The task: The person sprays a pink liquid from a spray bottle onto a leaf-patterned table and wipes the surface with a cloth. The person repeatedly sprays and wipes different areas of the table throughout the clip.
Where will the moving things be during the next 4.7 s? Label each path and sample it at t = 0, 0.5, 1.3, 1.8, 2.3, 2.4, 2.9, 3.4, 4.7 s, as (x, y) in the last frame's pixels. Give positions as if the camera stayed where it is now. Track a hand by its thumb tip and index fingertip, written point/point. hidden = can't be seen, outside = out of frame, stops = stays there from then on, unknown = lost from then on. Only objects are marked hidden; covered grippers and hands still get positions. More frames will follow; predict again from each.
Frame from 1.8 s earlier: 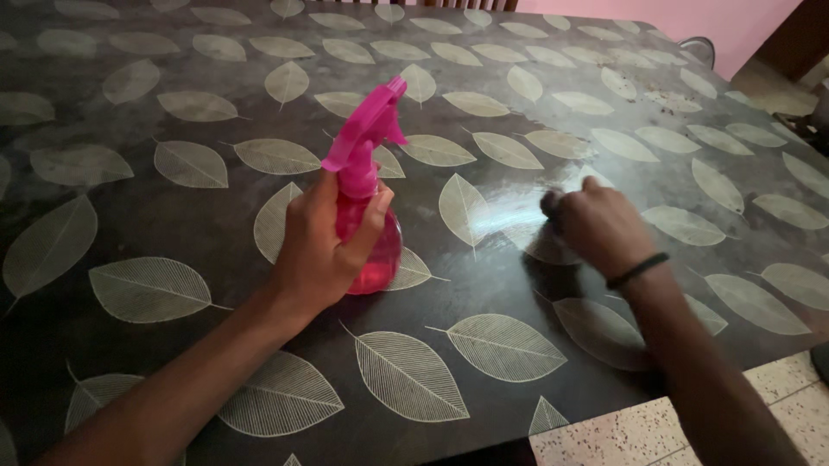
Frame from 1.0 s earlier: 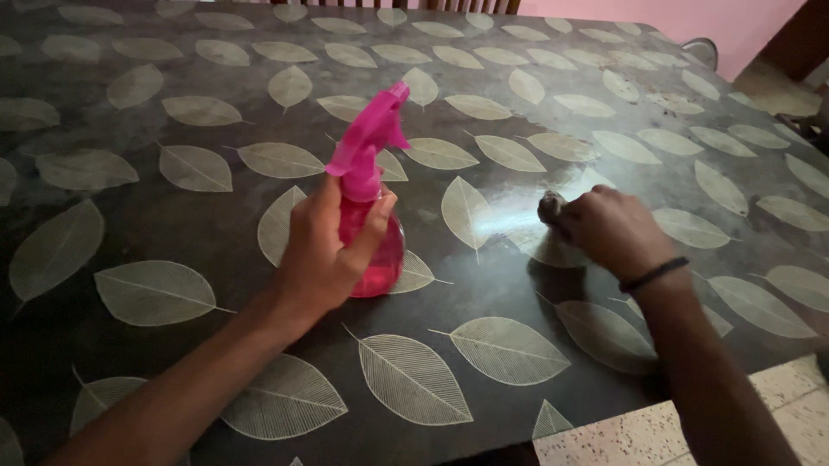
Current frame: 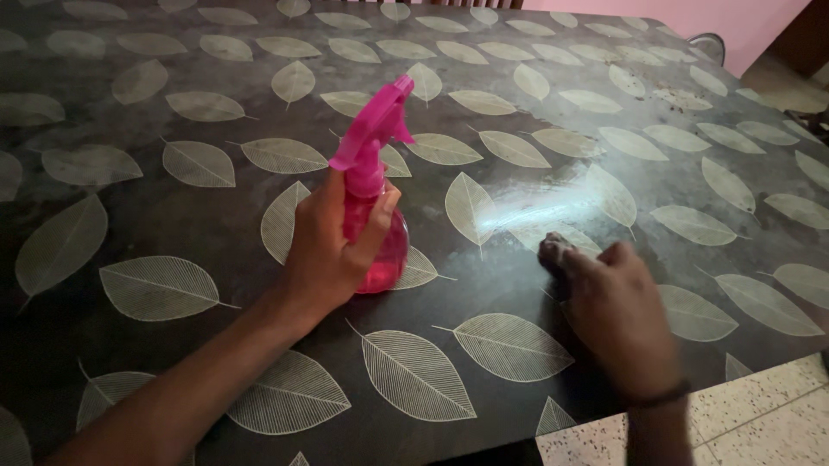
small crumpled grey cloth: (554, 251) (401, 322) (376, 324) (590, 253) (412, 300) (433, 300) (553, 254) (424, 304) (575, 248)
right hand: (574, 278)/(562, 251) (434, 343)/(413, 322) (415, 359)/(378, 325) (603, 276)/(598, 259) (436, 326)/(421, 301) (462, 321)/(447, 298) (566, 276)/(557, 253) (455, 324)/(432, 302) (596, 274)/(590, 253)

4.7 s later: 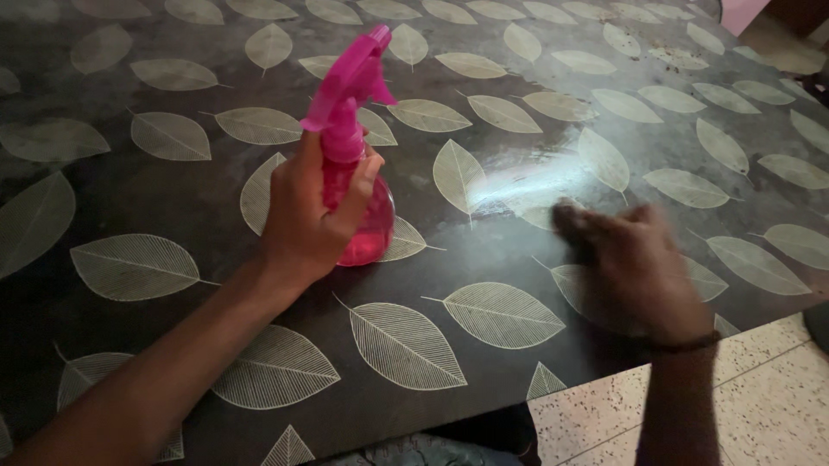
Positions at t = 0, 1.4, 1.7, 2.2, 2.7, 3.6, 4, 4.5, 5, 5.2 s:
pink spray bottle: (351, 172) (354, 171) (354, 172) (358, 169) (300, 147) (191, 196) (115, 273) (142, 226) (162, 190) (165, 192)
small crumpled grey cloth: (567, 217) (530, 243) (479, 262) (596, 207) (410, 197) (369, 175) (366, 175) (355, 187) (355, 164) (336, 184)
left hand: (373, 165)/(357, 132) (377, 167)/(363, 135) (375, 165)/(364, 134) (380, 164)/(366, 131) (320, 125)/(308, 106) (244, 62)/(271, 115) (264, 202)/(213, 243) (215, 100)/(225, 155) (163, 56)/(214, 79) (167, 56)/(219, 92)
right hand: (588, 244)/(583, 222) (546, 272)/(528, 239) (506, 279)/(487, 258) (602, 224)/(587, 208) (438, 206)/(413, 188) (396, 190)/(367, 173) (398, 190)/(368, 176) (377, 208)/(350, 196) (373, 179)/(346, 167) (343, 210)/(325, 195)

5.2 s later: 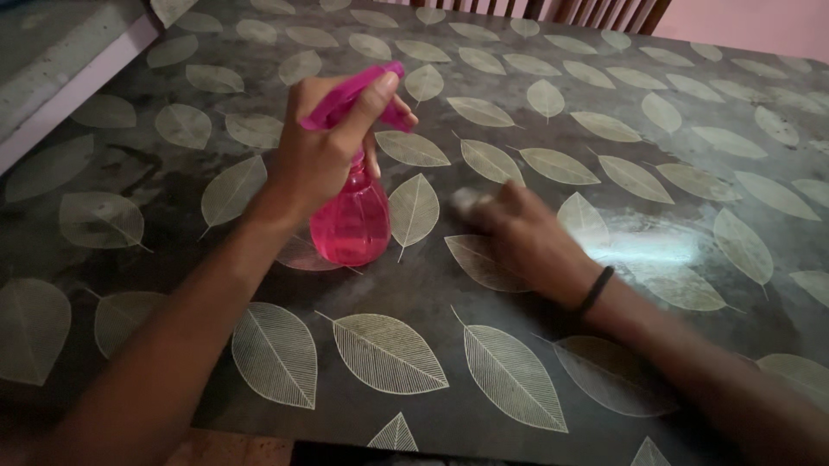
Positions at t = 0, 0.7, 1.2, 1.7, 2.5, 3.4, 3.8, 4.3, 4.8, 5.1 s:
small crumpled grey cloth: (469, 205) (472, 201) (494, 194) (404, 290) (411, 286) (540, 193) (395, 342) (465, 225) (432, 269) (451, 235)
left hand: (389, 79)/(408, 111) (386, 84)/(405, 113) (385, 93)/(407, 84) (382, 86)/(407, 101) (381, 86)/(403, 116) (386, 87)/(409, 110) (381, 89)/(407, 89) (379, 89)/(404, 97) (381, 89)/(399, 124) (380, 90)/(398, 126)
right hand: (469, 229)/(456, 212) (489, 228)/(469, 207) (508, 210)/(490, 199) (451, 289)/(413, 278) (458, 294)/(421, 277) (555, 211)/(540, 200) (451, 357)/(411, 330) (496, 250)/(464, 231) (465, 278)/(446, 266) (477, 262)/(456, 243)

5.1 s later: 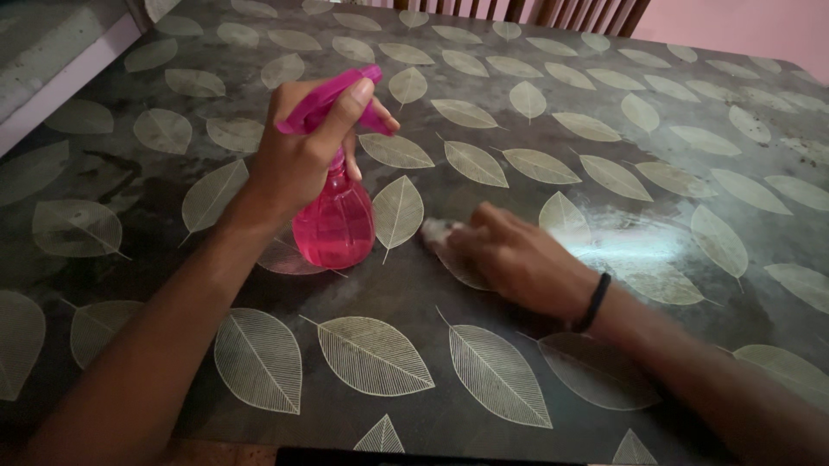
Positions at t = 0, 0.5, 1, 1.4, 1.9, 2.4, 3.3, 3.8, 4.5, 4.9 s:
pink spray bottle: (333, 179) (334, 178) (336, 178) (333, 180) (336, 179) (336, 179) (336, 181) (339, 180) (335, 181) (338, 206)
small crumpled grey cloth: (439, 234) (412, 286) (487, 200) (401, 298) (485, 207) (409, 288) (403, 304) (481, 213) (488, 206) (426, 306)
left hand: (362, 90)/(382, 127) (364, 90)/(386, 112) (365, 87)/(387, 119) (362, 89)/(386, 83) (366, 89)/(390, 117) (364, 88)/(387, 111) (365, 93)/(387, 112) (365, 90)/(392, 103) (367, 91)/(388, 118) (404, 123)/(411, 167)
right hand: (465, 260)/(444, 242) (447, 287)/(419, 279) (514, 219)/(490, 205) (456, 315)/(419, 294) (513, 219)/(489, 212) (460, 304)/(430, 289) (453, 322)/(420, 302) (503, 236)/(482, 219) (512, 225)/(490, 208) (471, 312)/(439, 310)

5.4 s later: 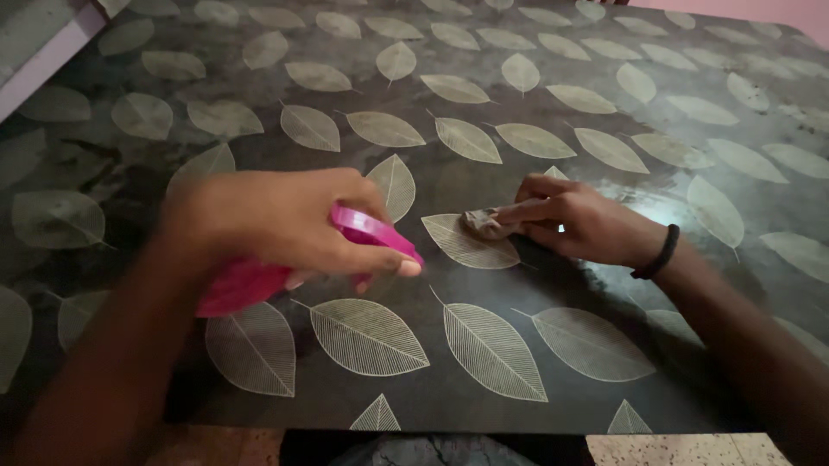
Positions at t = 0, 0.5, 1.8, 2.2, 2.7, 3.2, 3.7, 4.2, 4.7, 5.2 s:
pink spray bottle: (278, 269) (304, 231) (322, 171) stops
small crumpled grey cloth: (483, 225) (465, 239) (444, 240) (413, 283) (387, 340) (454, 219) (424, 336) (535, 300) (466, 382) (469, 287)
left hand: (422, 276)/(367, 273) (409, 193)/(384, 227) (364, 72)/(381, 135) (363, 72)/(382, 129) (359, 74)/(392, 101) (360, 74)/(381, 136) (355, 75)/(383, 115) (362, 73)/(385, 125) (356, 80)/(382, 120) (364, 74)/(382, 135)
right hand: (527, 233)/(498, 218) (503, 259)/(471, 252) (473, 270)/(448, 253) (449, 299)/(430, 286) (438, 355)/(393, 335) (484, 237)/(460, 222) (465, 324)/(422, 325) (560, 287)/(532, 298) (489, 361)/(460, 376) (500, 275)/(471, 280)

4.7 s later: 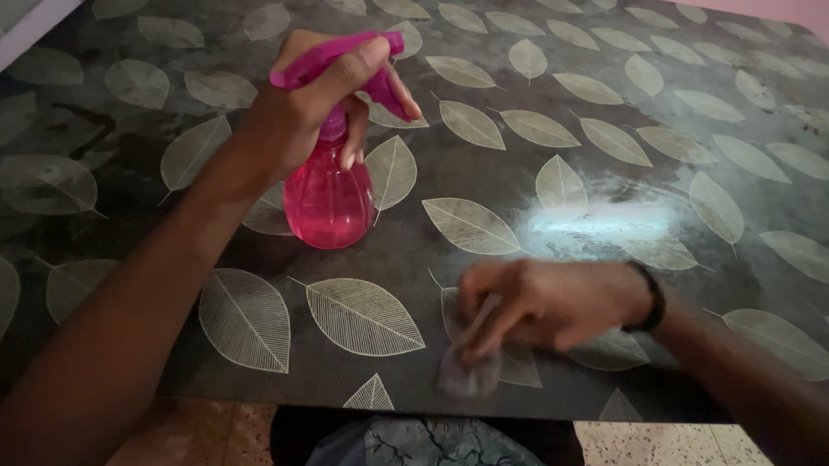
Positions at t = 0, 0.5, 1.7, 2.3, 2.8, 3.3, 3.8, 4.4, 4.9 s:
pink spray bottle: (330, 148) (333, 146) (157, 250) (205, 129) (205, 125) (205, 125) (203, 123) (200, 128) (198, 130)
small crumpled grey cloth: (469, 369) (473, 275) (435, 224) (341, 235) (287, 356) (262, 298) (261, 309) (306, 326) (384, 302)
left hand: (373, 52)/(395, 98) (382, 46)/(395, 113) (306, 200)/(274, 211) (207, 14)/(245, 44) (212, 43)/(240, 32) (224, 43)/(254, 49) (221, 44)/(251, 43) (209, 31)/(246, 51) (209, 39)/(246, 34)
right hand: (492, 348)/(463, 363) (504, 264)/(475, 268) (475, 234)/(448, 218) (391, 238)/(352, 231) (359, 344)/(310, 344) (318, 306)/(265, 292) (311, 291)/(289, 283) (364, 308)/(304, 307) (454, 312)/(389, 293)

